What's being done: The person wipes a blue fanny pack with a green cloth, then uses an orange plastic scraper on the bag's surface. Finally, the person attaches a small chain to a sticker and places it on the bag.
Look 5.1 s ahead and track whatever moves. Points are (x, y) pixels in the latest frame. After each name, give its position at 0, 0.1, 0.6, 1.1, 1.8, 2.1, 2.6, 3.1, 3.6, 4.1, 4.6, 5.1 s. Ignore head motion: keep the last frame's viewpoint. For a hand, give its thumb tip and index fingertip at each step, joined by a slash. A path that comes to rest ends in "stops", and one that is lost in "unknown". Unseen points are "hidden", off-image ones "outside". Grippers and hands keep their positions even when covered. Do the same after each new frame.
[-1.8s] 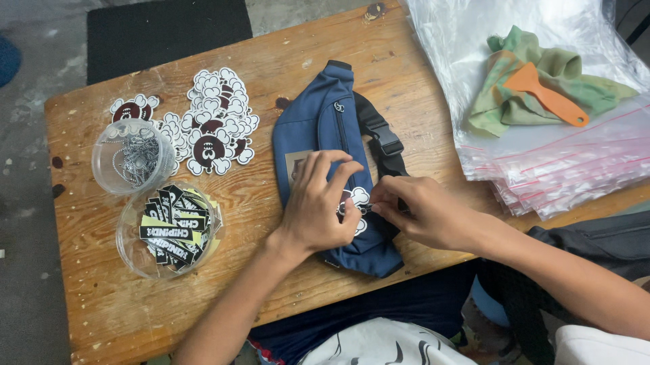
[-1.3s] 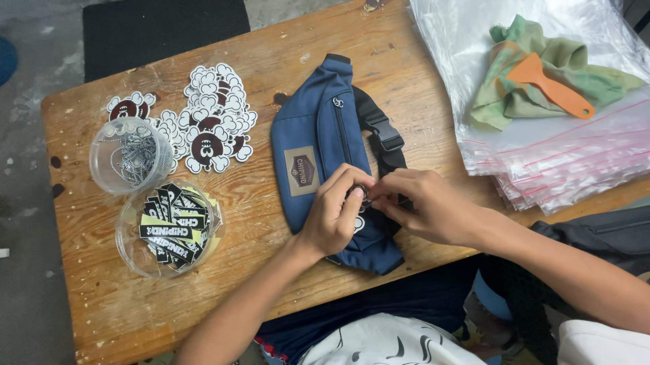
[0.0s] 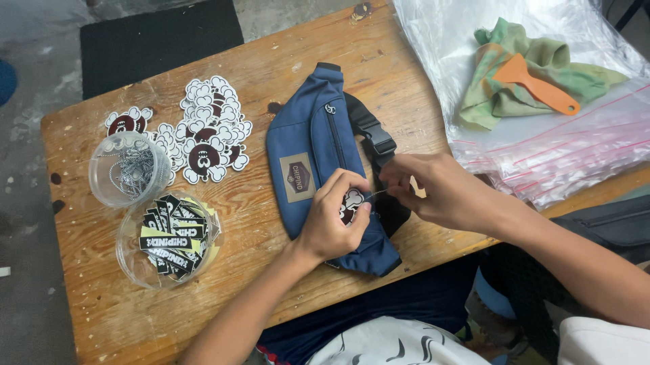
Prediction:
small metal ball chain: (376, 193) (373, 197) (373, 193) (373, 194) hidden hidden hidden hidden hidden (379, 202) (372, 207) (368, 205)
left hand: (367, 205)/(367, 202) (371, 204)/(372, 197) (369, 196)/(369, 201) (368, 197)/(369, 202) (376, 202)/(379, 204) (372, 206)/(375, 209) (372, 204)/(379, 207) (373, 204)/(378, 208) (378, 209)/(377, 210) (379, 208)/(380, 209) (358, 216)/(367, 205) (357, 215)/(352, 210)
right hand: (395, 197)/(389, 190) (389, 204)/(384, 193) (391, 224)/(388, 206) (389, 224)/(390, 216) (390, 207)/(393, 213) (389, 206)/(389, 212) (387, 203)/(384, 206) (392, 202)/(384, 206) (389, 201)/(384, 206) (393, 213)/(403, 215) (389, 204)/(394, 209) (374, 203)/(376, 206)

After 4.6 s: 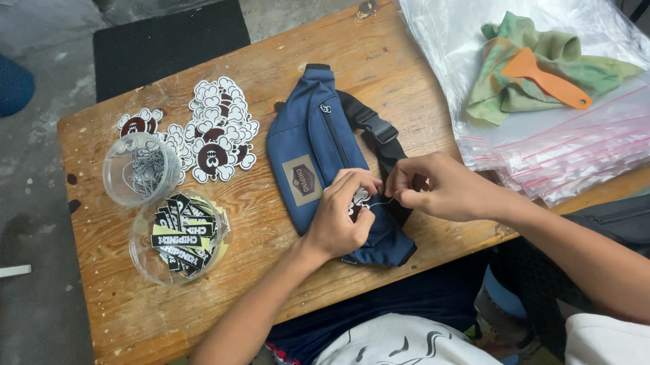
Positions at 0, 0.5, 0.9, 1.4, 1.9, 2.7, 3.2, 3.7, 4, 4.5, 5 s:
small metal ball chain: (379, 204) (374, 202) (364, 199) (366, 194) (371, 194) (379, 193) (382, 195) hidden hidden hidden hidden
left hand: (364, 213)/(374, 203) (364, 212)/(359, 207) (362, 210)/(355, 191) (364, 207)/(364, 200) (372, 199)/(371, 202) (376, 197)/(373, 201) (378, 197)/(375, 201) (375, 194)/(372, 199) (376, 194)/(374, 199) (383, 205)/(378, 207) (379, 203)/(376, 206)
right hand: (395, 201)/(401, 206) (380, 200)/(382, 203) (370, 205)/(366, 194) (373, 197)/(371, 197) (376, 193)/(374, 194) (380, 194)/(374, 189) (384, 196)/(378, 189) (381, 200)/(372, 191) (385, 196)/(376, 191) (386, 196)/(381, 202) (383, 200)/(377, 194)

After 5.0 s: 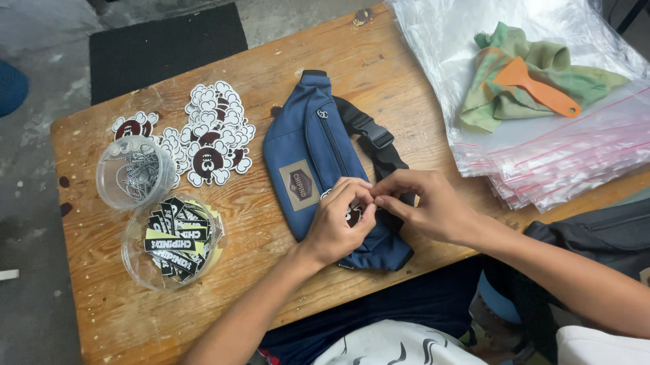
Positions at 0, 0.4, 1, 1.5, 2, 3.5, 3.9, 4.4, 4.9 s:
left hand: (374, 208)/(370, 211) (376, 208)/(373, 210) (371, 202)/(374, 208) (363, 198)/(363, 209) (366, 204)/(364, 216) (370, 205)/(370, 213) stops
right hand: (377, 205)/(371, 199) (379, 210)/(383, 205) (381, 204)/(381, 200) (384, 203)/(387, 203) (381, 207)/(385, 206) stops

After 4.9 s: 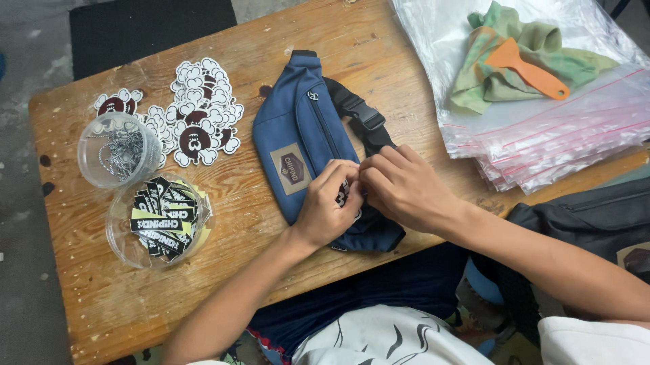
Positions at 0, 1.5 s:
left hand: (359, 184)/(359, 191) (359, 198)/(363, 184)
right hand: (366, 189)/(368, 186) (376, 164)/(380, 157)

